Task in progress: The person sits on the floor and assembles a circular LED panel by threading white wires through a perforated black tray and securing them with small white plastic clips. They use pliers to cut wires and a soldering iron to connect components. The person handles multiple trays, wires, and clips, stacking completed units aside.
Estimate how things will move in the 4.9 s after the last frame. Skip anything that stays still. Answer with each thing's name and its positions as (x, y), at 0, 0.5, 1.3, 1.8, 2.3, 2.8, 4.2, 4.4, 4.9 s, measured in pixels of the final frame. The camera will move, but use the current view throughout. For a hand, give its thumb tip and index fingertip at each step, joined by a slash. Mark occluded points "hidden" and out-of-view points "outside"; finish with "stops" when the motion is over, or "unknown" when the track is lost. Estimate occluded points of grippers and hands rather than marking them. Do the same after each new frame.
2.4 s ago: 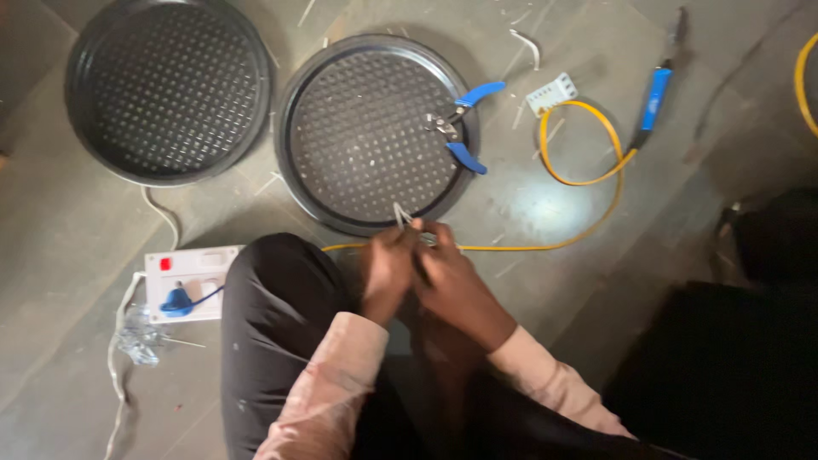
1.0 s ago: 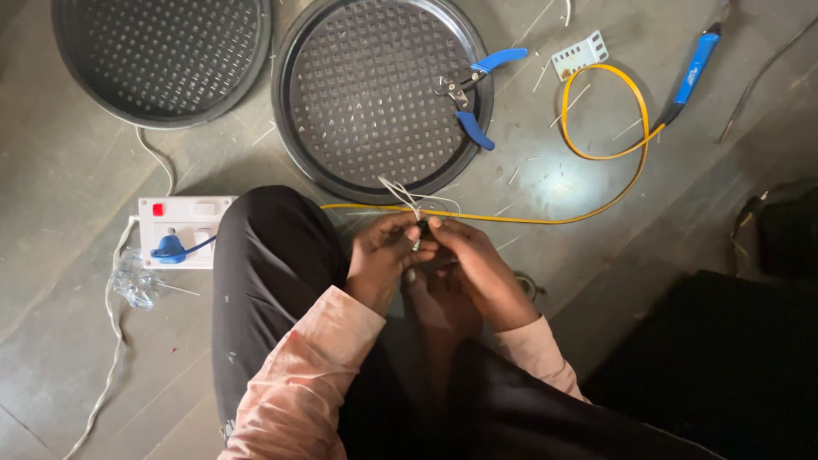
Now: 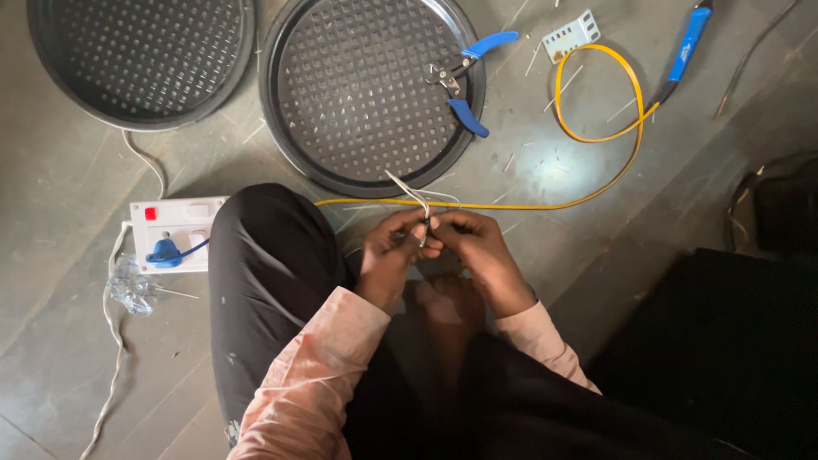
LED with white wire leads: (417, 199) (423, 198) (417, 192) (416, 195) (416, 197) (417, 198) (439, 164) (424, 142) (389, 127)
left hand: (421, 228)/(426, 210) (428, 227)/(432, 207) (425, 236)/(409, 197) (423, 229)/(423, 214) (424, 224)/(420, 224) (413, 214)/(419, 230) (416, 186)/(423, 174) (414, 178)/(419, 168) (403, 163)/(391, 165)
right hand: (433, 222)/(425, 226) (441, 223)/(448, 190) (430, 220)/(429, 219) (434, 209)/(435, 208) (429, 225)/(432, 223) (433, 236)/(433, 217) (456, 141)/(458, 134) (438, 96)/(437, 85) (373, 75)/(375, 68)

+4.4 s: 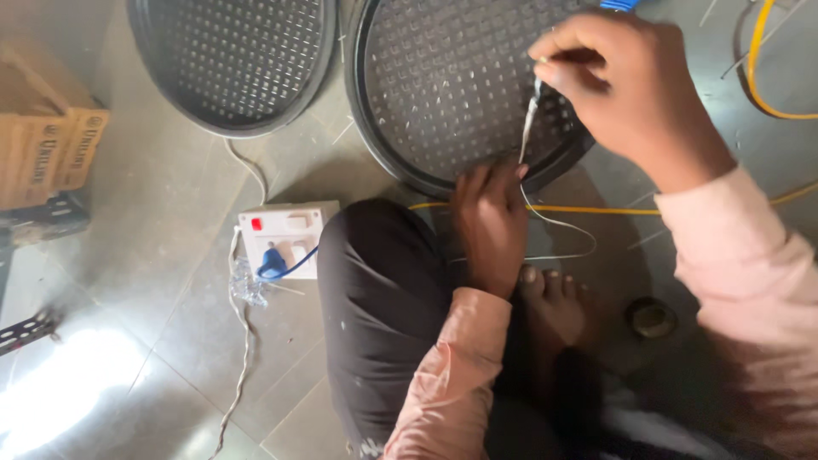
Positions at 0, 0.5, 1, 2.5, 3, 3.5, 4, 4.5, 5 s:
LED with white wire leads: (527, 134) (476, 114) (486, 108) (494, 140) (466, 131) (459, 131) (449, 138) (479, 111) (471, 112)
blue-handled wire cutters: (617, 5) (617, 5) (617, 5) (617, 5) (619, 28) (620, 52) (621, 75) (634, 192) (505, 225)
left hand: (513, 175)/(518, 163) (497, 158)/(481, 161) (503, 172)/(496, 170) (533, 350)/(518, 305) (498, 333)/(494, 331) (498, 334)/(499, 317) (481, 283)/(489, 275) (470, 180)/(480, 178) (474, 196)/(469, 185)
right hand: (547, 73)/(546, 59) (450, 49)/(451, 38) (465, 34)/(466, 33) (470, 41)/(469, 38) unknown

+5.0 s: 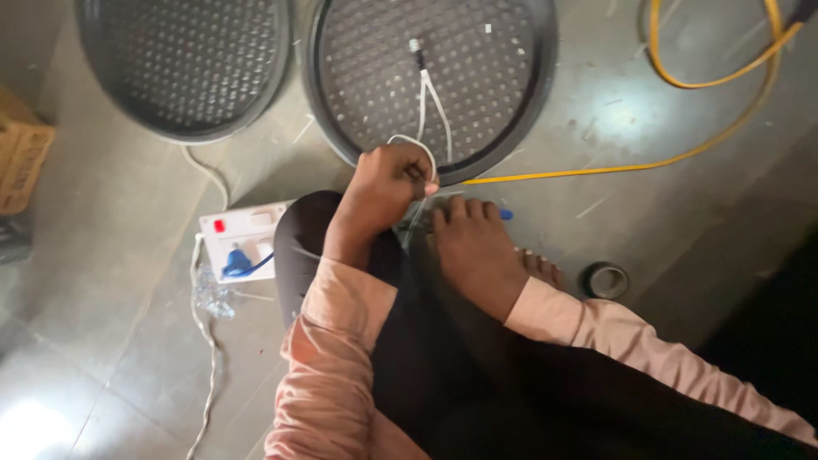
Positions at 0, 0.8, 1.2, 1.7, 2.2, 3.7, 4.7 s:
LED with white wire leads: (428, 109) (433, 109) (436, 113) (440, 117) (438, 117) (429, 142) (451, 106)
blue-handled wire cutters: (463, 216) (436, 227) (425, 227) (437, 220) (436, 220) (610, 197) (610, 166)
left hand: (433, 188)/(428, 178) (440, 191)/(433, 183) (441, 186)/(434, 185) (436, 185)/(430, 183) (435, 186)/(429, 182) (472, 234)/(464, 231) (435, 60)/(424, 58)
right hand: (437, 239)/(447, 219) (452, 236)/(449, 217) (447, 236)/(446, 220) (441, 228)/(441, 209) (439, 232)/(438, 211) (536, 231)/(554, 200) (495, 226)/(490, 206)

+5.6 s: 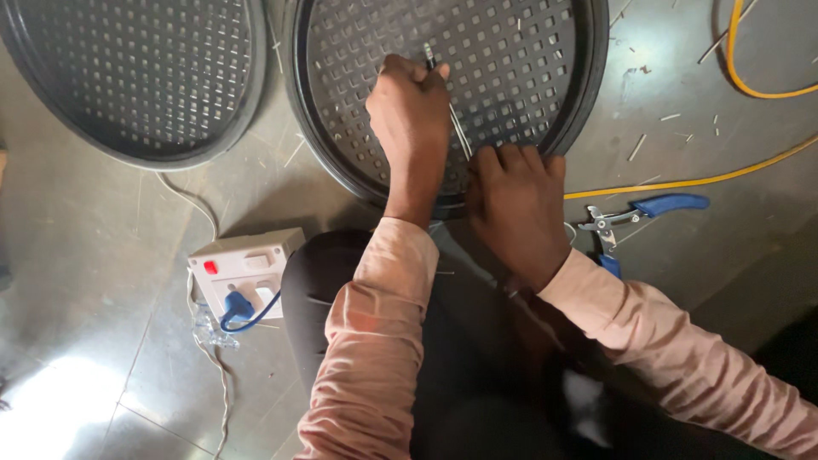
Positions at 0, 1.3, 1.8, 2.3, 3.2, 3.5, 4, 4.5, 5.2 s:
round perforated black tray: (445, 70) (445, 70) (445, 70) (445, 70) (445, 70) (445, 70) (445, 70) (445, 70) (474, 45)
LED with white wire leads: (458, 130) (492, 134) (469, 146) (476, 122) (477, 107) (491, 142) (491, 142) (491, 142) (511, 134)
thin white cable tie: hidden hidden hidden hidden hidden hidden outside outside (547, 24)
left hand: (442, 65)/(419, 80) (454, 63)/(433, 76) (455, 61)/(433, 72) (462, 44)/(439, 59) (477, 22)/(444, 57) outside/(359, 8) outside/(328, 6) (342, 46)/(291, 64) (309, 36)/(324, 32)
right hand: (476, 182)/(485, 174) (618, 273)/(609, 261) (559, 215)/(566, 205) (486, 160)/(499, 149) (495, 141)/(505, 132) outside outside outside (602, 3)/outside

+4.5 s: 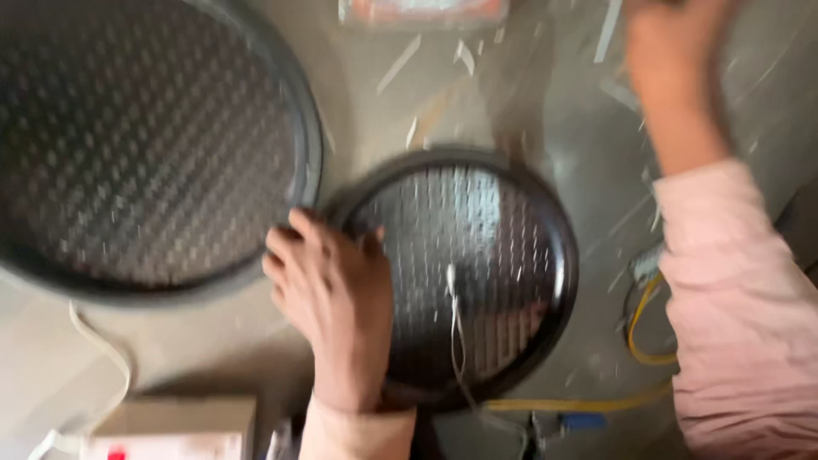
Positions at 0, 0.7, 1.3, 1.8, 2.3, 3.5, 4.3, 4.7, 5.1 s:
round perforated black tray: (441, 279) (467, 256) (497, 293) (502, 293) (484, 278) (472, 274) (480, 280) stops
LED with white wire leads: (458, 342) (469, 330) (501, 368) (504, 371) (497, 362) (498, 361) (477, 354) stops
thin white cable tie: (608, 31) (540, 281) (550, 278) (562, 293) (548, 284) (530, 272) (478, 267) (489, 263) (496, 259)
left hand: (372, 234)/(308, 229) (327, 198)/(339, 195) (410, 241)/(437, 208) (414, 303)/(427, 204) (391, 235)/(409, 187) (360, 172)/(409, 165) (434, 264)/(447, 243) (455, 262)/(459, 244) (476, 265)/(485, 254)
right hand: outside (582, 288)/(581, 279) (603, 294)/(603, 284) (617, 305)/(613, 296) (593, 296)/(590, 287) (570, 282)/(569, 274) (507, 267)/(510, 261) (497, 269)/(498, 260) (504, 262)/(503, 253)

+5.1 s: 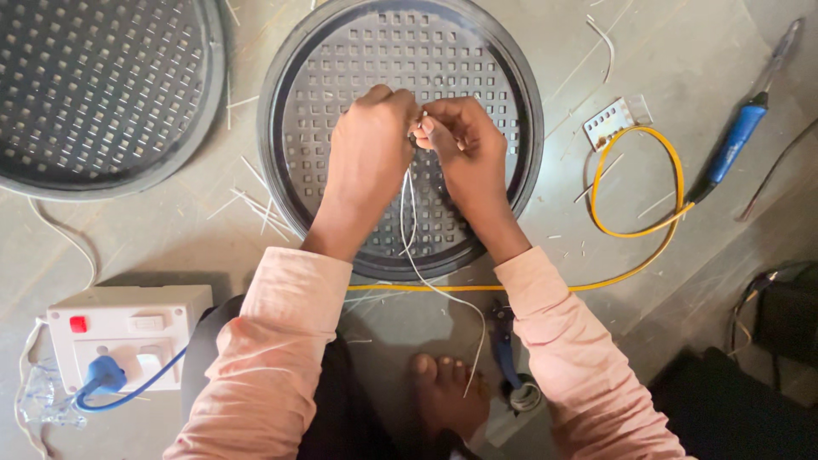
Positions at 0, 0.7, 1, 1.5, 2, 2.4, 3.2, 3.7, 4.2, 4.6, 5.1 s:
round perforated black tray: (400, 135) (400, 135) (400, 135) (400, 135) (413, 135) (413, 135) (424, 137) (419, 135) (430, 132) (420, 137) (424, 132)
LED with white wire leads: (408, 212) (408, 212) (408, 212) (408, 212) (412, 215) (413, 213) (419, 215) (415, 215) (428, 212) (423, 220) (434, 199)
thin white cable tie: (419, 120) (415, 121) (417, 127) (423, 126) (430, 124) (416, 126) (444, 139) (443, 135) (441, 129) (444, 131) (449, 133)
left hand: (401, 129)/(406, 114) (399, 132)/(409, 114) (408, 127)/(411, 115) (396, 124)/(406, 117) (397, 138)/(408, 130) (426, 150)/(422, 119) (436, 149)/(431, 132) (433, 145)/(430, 130) (425, 134)/(431, 126) (427, 134)/(427, 130) (444, 195)/(415, 166)
right hand: (428, 122)/(427, 113) (426, 127)/(421, 120) (424, 123)/(429, 115) (426, 119)/(430, 116) (442, 112)/(453, 112) (430, 127)/(445, 127) (451, 133)/(462, 134) (458, 136)/(461, 130) (462, 128)/(460, 126) (456, 133)/(447, 126) (491, 160)/(491, 165)

